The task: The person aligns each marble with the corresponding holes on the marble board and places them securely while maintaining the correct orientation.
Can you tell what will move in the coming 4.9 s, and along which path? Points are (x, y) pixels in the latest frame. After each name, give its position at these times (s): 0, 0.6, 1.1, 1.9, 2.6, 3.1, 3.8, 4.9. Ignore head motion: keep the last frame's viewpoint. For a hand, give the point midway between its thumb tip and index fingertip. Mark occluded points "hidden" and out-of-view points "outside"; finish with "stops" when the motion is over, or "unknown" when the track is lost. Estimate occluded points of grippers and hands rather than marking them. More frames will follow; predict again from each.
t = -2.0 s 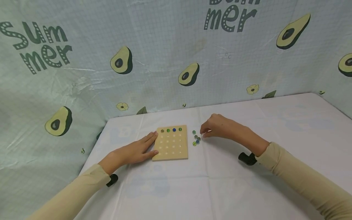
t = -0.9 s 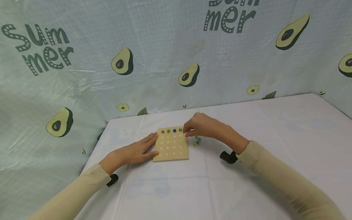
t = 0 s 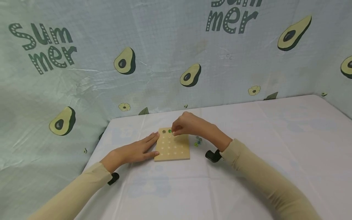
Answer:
clear marble with orange swirl: (173, 133) (168, 134) (165, 135) (163, 136) hidden hidden hidden (163, 136)
right hand: (171, 135) (166, 135) (163, 135) (161, 137) (161, 136) (161, 135) (161, 136) (195, 133)

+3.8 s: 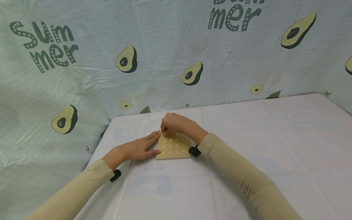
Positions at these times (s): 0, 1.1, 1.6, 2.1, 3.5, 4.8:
green swirl glass marble: hidden (197, 132) (198, 132) (197, 132) (184, 131) (174, 133)
right hand: (162, 135) (196, 132) (195, 134) (194, 134) (183, 135) (171, 135)

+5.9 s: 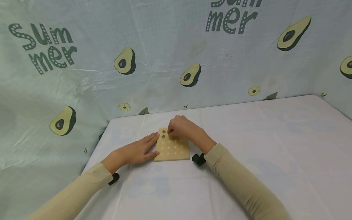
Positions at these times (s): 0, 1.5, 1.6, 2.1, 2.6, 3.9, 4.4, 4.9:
dark swirl glass marble: (197, 138) (197, 138) (197, 138) (197, 138) (197, 138) (184, 134) (180, 134) (178, 134)
right hand: (167, 136) (175, 136) (179, 136) (193, 137) (196, 140) (182, 137) (178, 137) (176, 136)

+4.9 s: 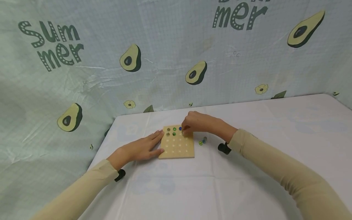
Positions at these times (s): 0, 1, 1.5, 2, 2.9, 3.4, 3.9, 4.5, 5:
clear marble with brown swirl: (205, 138) (205, 138) (205, 138) (205, 138) (205, 138) (205, 138) (205, 137) (202, 133) (195, 132)
right hand: (181, 134) (178, 134) (178, 134) (178, 134) (196, 136) (203, 140) (204, 139) (201, 135) (194, 135)

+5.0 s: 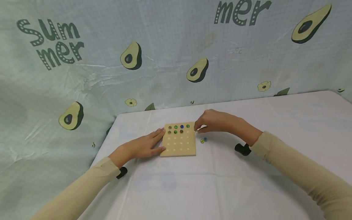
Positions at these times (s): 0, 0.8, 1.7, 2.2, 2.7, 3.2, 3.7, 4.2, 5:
clear marble with brown swirl: (196, 131) (190, 130) stops
blue swirl glass marble: (205, 139) (205, 139) (205, 139) (205, 139) (205, 139) (205, 139) (205, 139) (205, 139) (197, 135)
right hand: (195, 134) (189, 133) (187, 132) (186, 132) (185, 131) (189, 132) (203, 139) (204, 141) (196, 137)

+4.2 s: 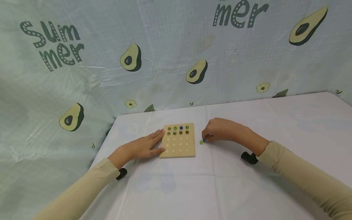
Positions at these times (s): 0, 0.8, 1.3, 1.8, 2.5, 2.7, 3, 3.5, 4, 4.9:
blue swirl glass marble: (205, 140) (196, 136) (195, 135) (189, 135) (181, 136) (178, 136) (173, 137) (169, 137) stops
right hand: (204, 142) (196, 138) (194, 138) (188, 139) (180, 138) (177, 138) (173, 138) (167, 139) (166, 138) (190, 139)

